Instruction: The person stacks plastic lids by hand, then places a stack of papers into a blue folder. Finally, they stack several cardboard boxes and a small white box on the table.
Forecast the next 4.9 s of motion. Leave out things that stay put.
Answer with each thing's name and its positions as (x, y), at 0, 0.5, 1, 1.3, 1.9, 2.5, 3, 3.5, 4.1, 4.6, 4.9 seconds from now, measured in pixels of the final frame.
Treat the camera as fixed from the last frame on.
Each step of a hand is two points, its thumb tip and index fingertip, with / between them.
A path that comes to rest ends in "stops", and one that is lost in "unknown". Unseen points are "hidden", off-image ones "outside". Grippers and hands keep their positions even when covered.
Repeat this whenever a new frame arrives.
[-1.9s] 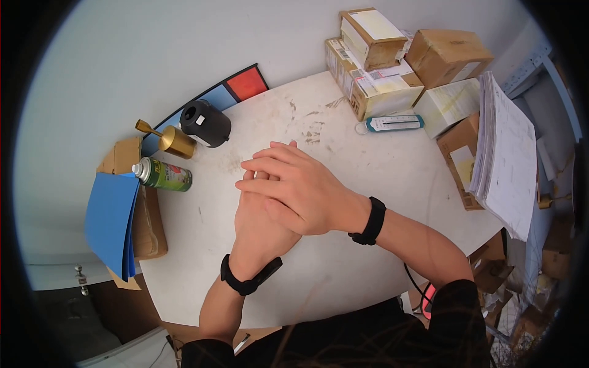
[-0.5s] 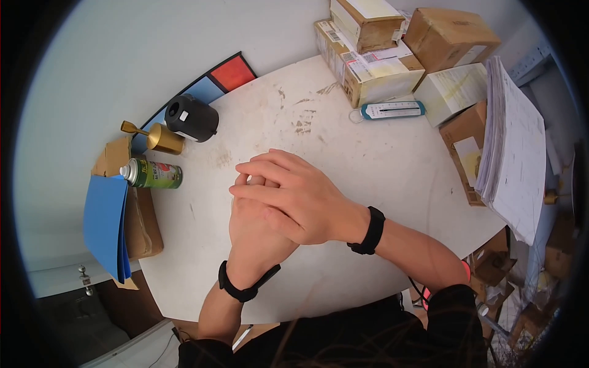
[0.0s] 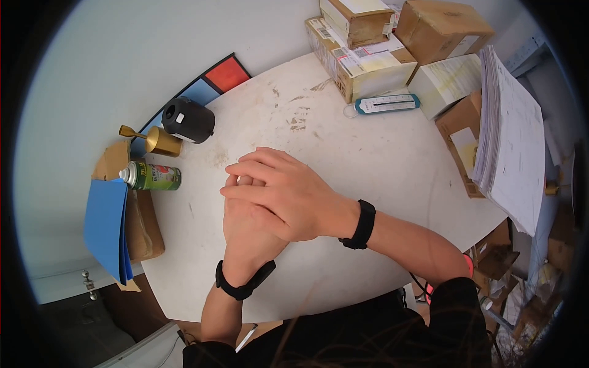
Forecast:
stack of translucent plastic lids: hidden hidden (296, 217) (296, 217) (280, 219) (229, 246) (227, 254) (240, 254) (224, 253) (163, 266) (171, 280)
left hand: (301, 207)/(292, 174) (296, 205)/(287, 173) (287, 203)/(300, 170) (298, 212)/(318, 170) (276, 221)/(296, 180) (199, 290)/(176, 247) (181, 275)/(176, 255) (193, 285)/(202, 271) (175, 275)/(171, 256) (151, 297)/(122, 283) (164, 302)/(138, 294)
right hand: (254, 211)/(232, 193) (256, 217)/(232, 198) (318, 177)/(307, 158) (321, 202)/(313, 192) (304, 226)/(295, 201) (271, 217)/(259, 215) (253, 222)/(253, 228) (261, 226)/(260, 225) (274, 266)/(258, 247) (204, 261)/(196, 261) (203, 272)/(203, 275)

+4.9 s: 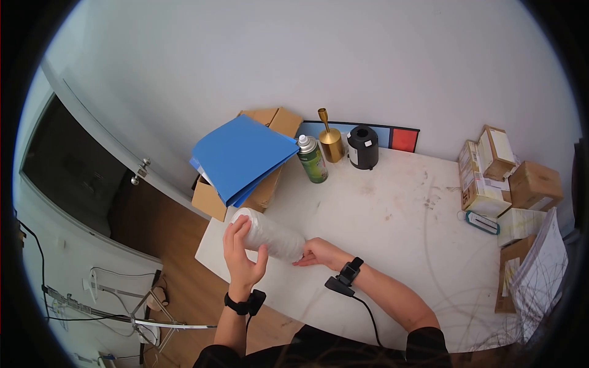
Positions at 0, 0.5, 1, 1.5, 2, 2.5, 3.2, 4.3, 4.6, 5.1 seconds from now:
stack of translucent plastic lids: (271, 237) (237, 240) (241, 237) (239, 233) (239, 237) (241, 235) (251, 223) stops
darker blue folder: (242, 155) (242, 155) (242, 155) (241, 154) (243, 151) (321, 147) (410, 270) (415, 262) (373, 257) (388, 267)
bright blue folder with white spine label: (243, 197) (243, 197) (243, 197) (244, 196) (246, 197) (244, 167) (368, 240) (419, 216) stops
left hand: (263, 247)/(250, 223) (236, 252)/(215, 228) (248, 252)/(229, 224) (246, 248)/(233, 221) (199, 257)/(200, 242) (260, 247)/(225, 233) (253, 249)/(239, 224) (362, 295)/(371, 276) (337, 294)/(337, 287) (325, 329)/(329, 333)
right hand: (301, 252)/(293, 255) (264, 245)/(265, 250) (277, 214)/(279, 211) (249, 168)/(249, 176) (255, 168)/(252, 165) (386, 186)/(374, 174) (403, 324)/(397, 317) (447, 315)/(453, 305) (429, 319)/(438, 307) (418, 307)/(421, 307)

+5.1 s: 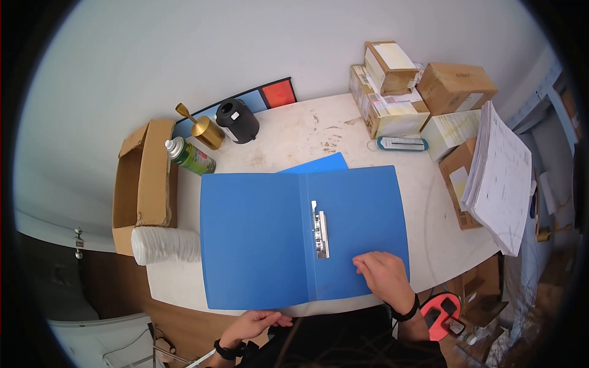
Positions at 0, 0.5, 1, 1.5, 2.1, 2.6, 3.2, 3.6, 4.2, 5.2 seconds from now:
stack of printed papers: (502, 178) (502, 178) (502, 178) (509, 180) (502, 209) (498, 209) (424, 294) (404, 238) (384, 237) (370, 230)
left hand: (278, 318)/(287, 318) (277, 302)/(279, 287) (320, 306)/(333, 283) (416, 267)/(419, 259) (486, 202)/(482, 214) (448, 237)/(446, 225) (380, 286)/(374, 266) (377, 265)/(374, 247) (348, 258)/(341, 256) (327, 249)/(309, 238)
right hand: (356, 264)/(360, 263) (495, 244)/(478, 225) (470, 241)/(466, 243) (483, 209)/(493, 199) (468, 264)/(482, 246) (494, 267)/(517, 248) (446, 291)/(446, 245) (427, 260)/(433, 238) (413, 249)/(408, 237) (399, 238)/(394, 229)

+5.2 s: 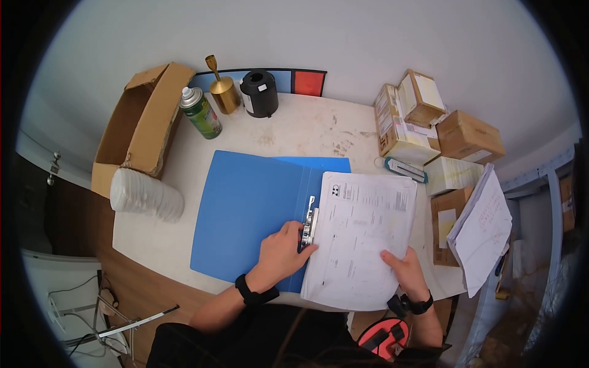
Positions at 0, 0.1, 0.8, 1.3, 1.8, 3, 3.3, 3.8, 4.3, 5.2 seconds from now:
stack of printed papers: (361, 239) (361, 241) (352, 237) (357, 235) (353, 232) stops
left hand: (314, 246)/(299, 231) (315, 246)/(301, 230) (308, 241)/(301, 232) (304, 245)/(298, 234) (301, 245)/(298, 234) (301, 247)/(301, 233) (298, 253)/(302, 230) (307, 222)/(314, 202) (311, 237)/(312, 227) (307, 253)/(318, 218)
right hand: (384, 255)/(379, 245) (384, 256)/(381, 245) (374, 253)/(370, 239) (380, 242)/(374, 233) (376, 240)/(372, 229) (374, 242)/(374, 228) (378, 247)/(391, 242) (369, 261)/(386, 240) (365, 260)/(384, 239) (328, 269)/(332, 250)

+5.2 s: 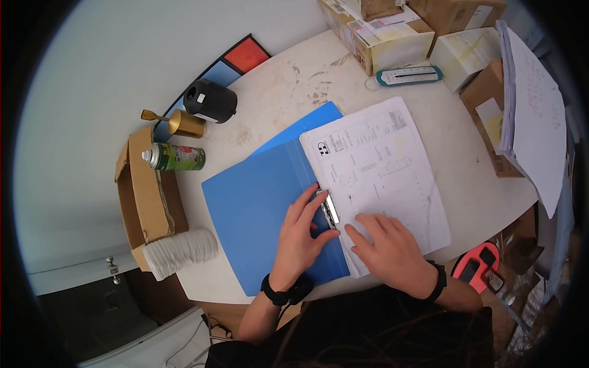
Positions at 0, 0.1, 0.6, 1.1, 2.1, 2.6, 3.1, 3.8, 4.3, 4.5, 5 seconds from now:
darker blue folder: (308, 204) (308, 205) (308, 207) (308, 209) (313, 210) (297, 214) (368, 192) (323, 185) (84, 225) (76, 218) (74, 209)
stack of printed papers: (377, 181) (377, 181) (377, 181) (377, 181) (377, 181) (377, 181) hidden hidden hidden (107, 184) (88, 170)
left hand: (336, 234)/(326, 193) (334, 234)/(325, 194) (327, 232)/(324, 193) (325, 240)/(322, 196) (216, 273)/(206, 247) (262, 359)/(285, 297) (315, 246)/(310, 226) (280, 284)/(278, 254) (117, 284)/(112, 259) (95, 245)/(97, 230) (92, 224)/(93, 215)
right hand: (361, 249)/(354, 226) (350, 250)/(341, 232) (351, 244)/(343, 228) (348, 251)/(333, 233) (432, 212)/(443, 190) (443, 218)/(437, 211) (416, 223)/(429, 222) (369, 254)/(372, 217) (360, 255)/(352, 237) (369, 254)/(362, 235) (375, 254)/(369, 236)

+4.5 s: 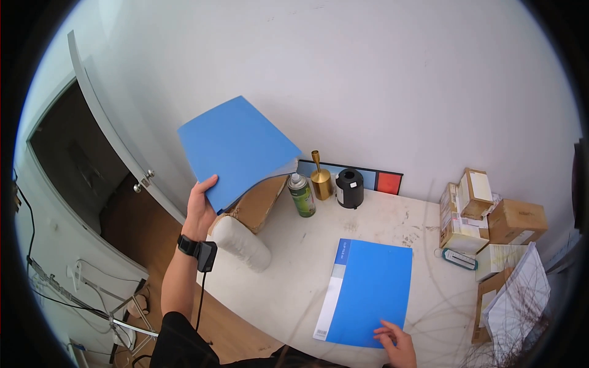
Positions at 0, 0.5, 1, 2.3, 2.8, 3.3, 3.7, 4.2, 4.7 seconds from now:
darker blue folder: (237, 150) (221, 135) (242, 169) (253, 175) stops
bright blue folder with white spine label: (366, 293) (366, 293) (366, 293) (366, 293) (369, 291) (341, 290) (359, 297) (373, 292) (373, 292)
stack of printed papers: (283, 169) (261, 135) (269, 179) (275, 185) stops
stack of papers with red handwriting: (518, 299) (518, 299) (518, 299) (522, 304) (516, 301) (522, 305) (443, 296) (389, 293) (426, 308)
left hand: (214, 175)/(220, 168) (210, 156)/(214, 152) (236, 184)/(236, 181) (306, 304)/(328, 273) (340, 342)/(347, 317) (300, 325)/(309, 308) (303, 330)/(308, 336) (352, 296)/(361, 287) (387, 314)/(393, 300)
right hand: (381, 337)/(381, 326) (384, 339)/(384, 329) (383, 342)/(385, 333) (498, 323)/(500, 318) (504, 326)/(500, 315) (494, 337)/(499, 329) (428, 350)/(437, 335) (373, 354)/(385, 337) (418, 345)/(445, 326)

